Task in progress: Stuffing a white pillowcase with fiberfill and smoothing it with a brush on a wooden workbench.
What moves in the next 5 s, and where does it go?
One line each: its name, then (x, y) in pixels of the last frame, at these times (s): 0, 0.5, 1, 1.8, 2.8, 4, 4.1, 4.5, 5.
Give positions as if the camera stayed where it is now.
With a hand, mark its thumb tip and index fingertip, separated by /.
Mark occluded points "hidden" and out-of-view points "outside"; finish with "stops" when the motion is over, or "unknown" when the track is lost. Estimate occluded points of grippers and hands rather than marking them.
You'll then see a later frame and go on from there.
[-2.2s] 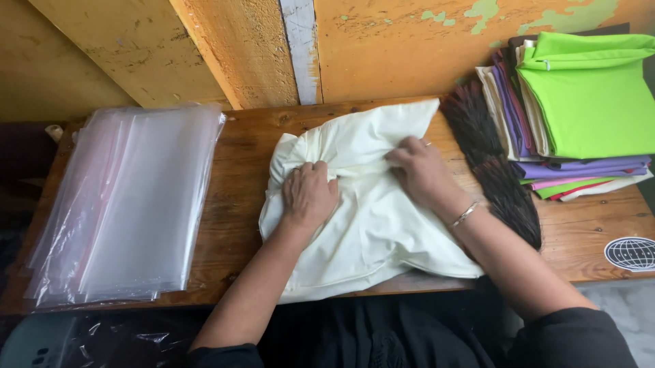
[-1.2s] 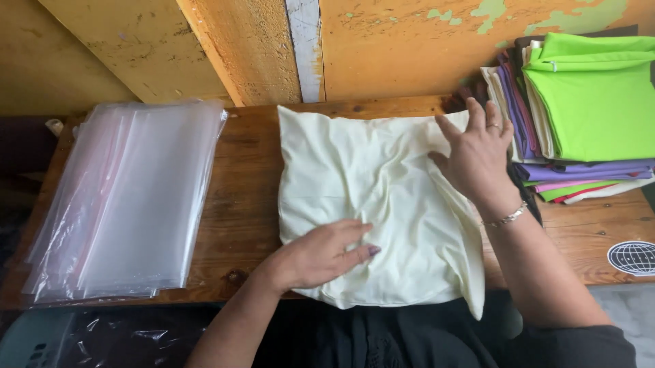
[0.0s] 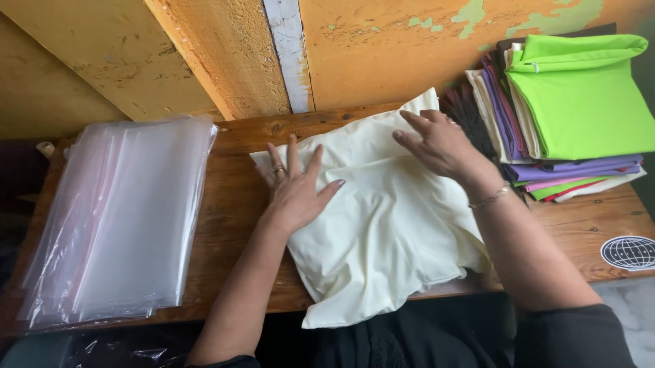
white stuffed pillow: (377, 210) (374, 229) (361, 202) (361, 218) (370, 216) (351, 206) stops
dark feather duster: (476, 133) (476, 133) (476, 133) (476, 133) (476, 133) (371, 211) (409, 176) (382, 202) (397, 189)
left hand: (340, 182)/(319, 149) (353, 203)/(350, 175) (325, 220)/(320, 183) (345, 202)/(324, 173) (352, 179)/(334, 182) (388, 263)/(375, 226) (385, 261)/(377, 211) (389, 237)/(363, 203) (333, 192)/(327, 173)
right hand: (397, 134)/(403, 114) (363, 174)/(365, 163) (372, 254)/(370, 218) (358, 236)/(356, 197) (407, 199)/(400, 176) (426, 226)/(408, 209) (454, 193)/(447, 186) (425, 224)/(421, 220) (438, 221)/(435, 216)

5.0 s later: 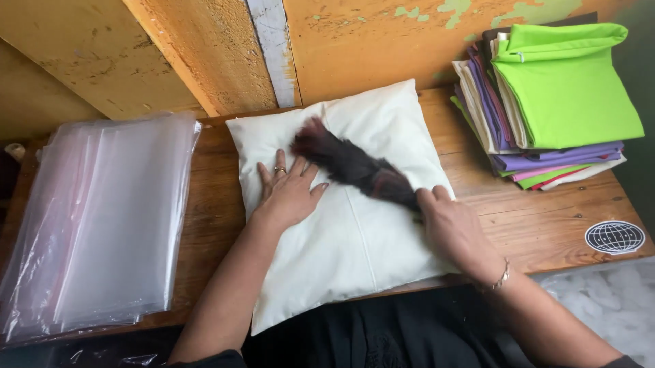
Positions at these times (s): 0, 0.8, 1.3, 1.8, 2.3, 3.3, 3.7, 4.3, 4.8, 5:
white stuffed pillow: (343, 196) (357, 196) (368, 200) (369, 194) (374, 202) (374, 192) (369, 187) (378, 178) (361, 183) (362, 193)
dark feather duster: (387, 182) (417, 148) (348, 212) (377, 179) (420, 146) (452, 146) (409, 175) (404, 171) (378, 198) (451, 157)
left hand: (323, 187)/(315, 168) (333, 179)/(311, 154) (316, 176)/(318, 174) (325, 177)/(305, 154) (323, 165)/(305, 140) (331, 210)/(308, 228) (327, 173)/(309, 152) (340, 185)/(300, 158) (335, 197)/(290, 184) (341, 219)/(307, 227)
right hand: (428, 212)/(426, 208) (450, 178)/(442, 160) (409, 255)/(370, 211) (415, 231)/(401, 189) (451, 188)/(436, 153) (467, 197)/(455, 169) (446, 215)/(434, 182) (442, 203)/(426, 177) (418, 230)/(403, 196) (483, 187)/(471, 171)

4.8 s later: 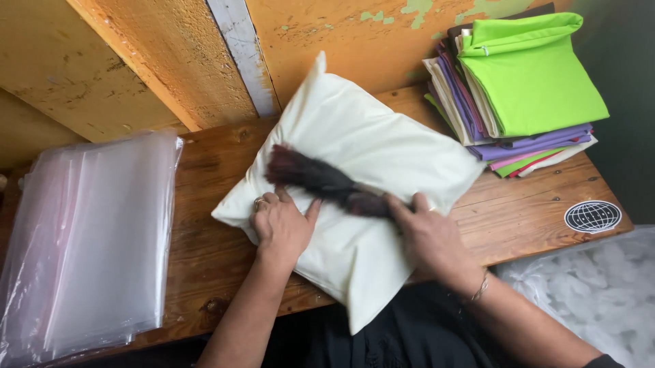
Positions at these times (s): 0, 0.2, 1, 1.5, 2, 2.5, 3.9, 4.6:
white stuffed pillow: (346, 186) (347, 196) (351, 220) (351, 219) (349, 211) (347, 207) (347, 207) (358, 191)
dark feather duster: (360, 199) (429, 153) (388, 175) (409, 154) (445, 148) (415, 168) (401, 123) (350, 174)
left hand: (321, 202)/(277, 193) (328, 223)/(296, 234) (309, 179)/(292, 193) (312, 189)/(283, 160) (306, 187)/(281, 163) (306, 187)/(274, 168) (293, 196)/(259, 187) (333, 196)/(310, 166)
right hand: (404, 227)/(386, 195) (463, 180)/(452, 165) (429, 228)/(417, 183) (444, 194)/(429, 160) (472, 176)/(458, 151) (451, 210)/(437, 178) (409, 158)/(419, 140) (393, 231)/(375, 182)

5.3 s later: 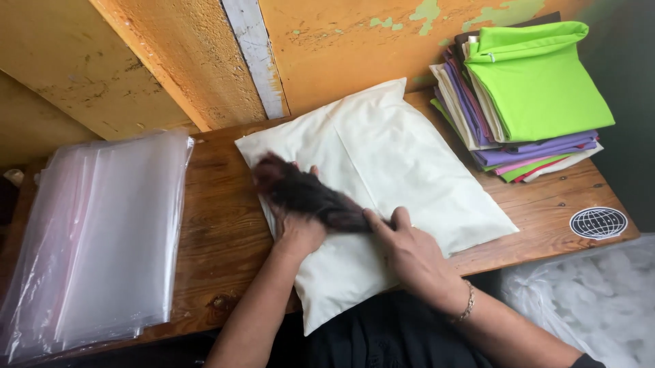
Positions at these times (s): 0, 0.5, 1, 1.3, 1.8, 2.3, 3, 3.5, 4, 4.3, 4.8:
white stuffed pillow: (366, 194) (366, 190) (363, 194) (363, 195) (364, 192) (367, 187) (352, 231) (361, 224) stops
dark feather duster: (342, 215) (367, 198) (425, 162) (432, 138) (437, 158) (359, 174) (339, 211) (340, 206) (416, 168) (389, 188) (362, 215)
left hand: (335, 203)/(315, 168) (336, 195)/(313, 166) (354, 210)/(323, 179) (370, 243)/(325, 192) (372, 247)/(316, 192) (336, 216)/(310, 190) (306, 209)/(288, 174) (335, 199)/(310, 165) (330, 195)/(310, 165) (324, 195)/(307, 168) (319, 201)/(307, 172)
right hand: (399, 249)/(367, 208) (415, 244)/(394, 203) (430, 189)/(444, 155) (440, 165)/(432, 132) (445, 175)/(449, 165) (370, 190)/(365, 167) (357, 230)/(342, 202) (357, 226)/(349, 201) (416, 183)/(421, 158) (401, 207)/(401, 179) (383, 238)/(372, 211)

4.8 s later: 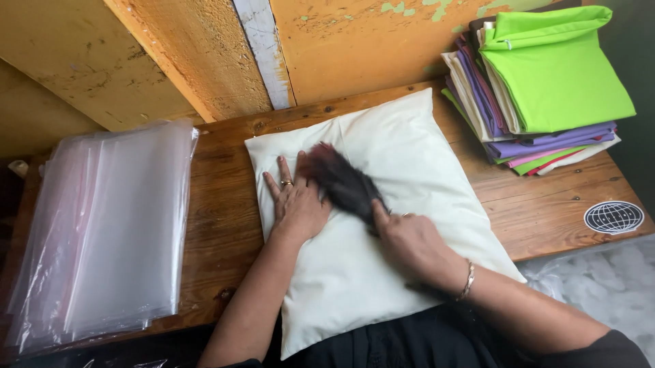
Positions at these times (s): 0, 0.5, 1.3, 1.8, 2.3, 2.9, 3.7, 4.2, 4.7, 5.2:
white stuffed pillow: (370, 217) (370, 219) (370, 216) (372, 218) (378, 219) (372, 120) (364, 174) (360, 200) (365, 201) (379, 206)
dark feather duster: (370, 210) (357, 207) (409, 171) (372, 224) (449, 145) (504, 66) (375, 198) (391, 163) (406, 164) (352, 198)
left hand: (327, 195)/(315, 165) (335, 190)/(317, 163) (336, 191)/(316, 160) (331, 194)/(317, 163) (321, 185)/(260, 159) (276, 130)/(260, 111) (368, 204)/(348, 182) (369, 252)/(352, 210) (326, 196)/(309, 166) (335, 200)/(323, 180)
right hand: (391, 233)/(380, 205) (383, 229)/(372, 200) (419, 184)/(421, 167) (397, 246)/(386, 217) (453, 157)/(453, 150) (478, 91)/(498, 95) (391, 211)/(377, 188) (393, 171)/(396, 160) (421, 168)/(417, 163) (362, 205)/(351, 189)

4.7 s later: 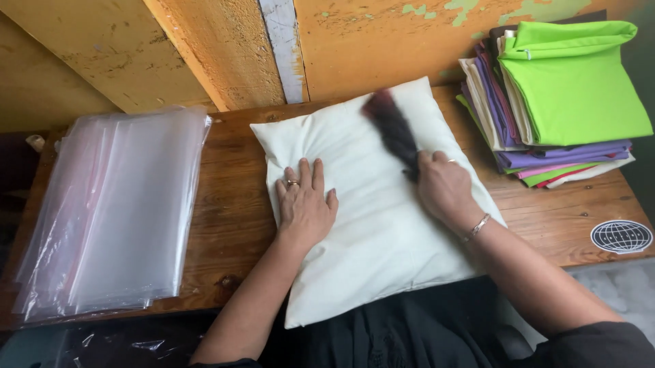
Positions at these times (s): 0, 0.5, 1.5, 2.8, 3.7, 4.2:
white stuffed pillow: (370, 199) (384, 205) (385, 219) (380, 193) (376, 192) (350, 188)
dark feather duster: (414, 166) (358, 196) (414, 187) (355, 201) (434, 165) (426, 169)
left hand: (332, 191)/(317, 161) (341, 196)/(330, 175) (331, 209)/(316, 221) (342, 176)/(345, 149) (359, 194)/(335, 165) (335, 199)/(299, 185)
right hand: (429, 171)/(425, 165) (367, 203)/(357, 187) (422, 198)/(416, 173) (350, 208)/(352, 194) (442, 167)/(443, 154) (430, 178)/(439, 155)

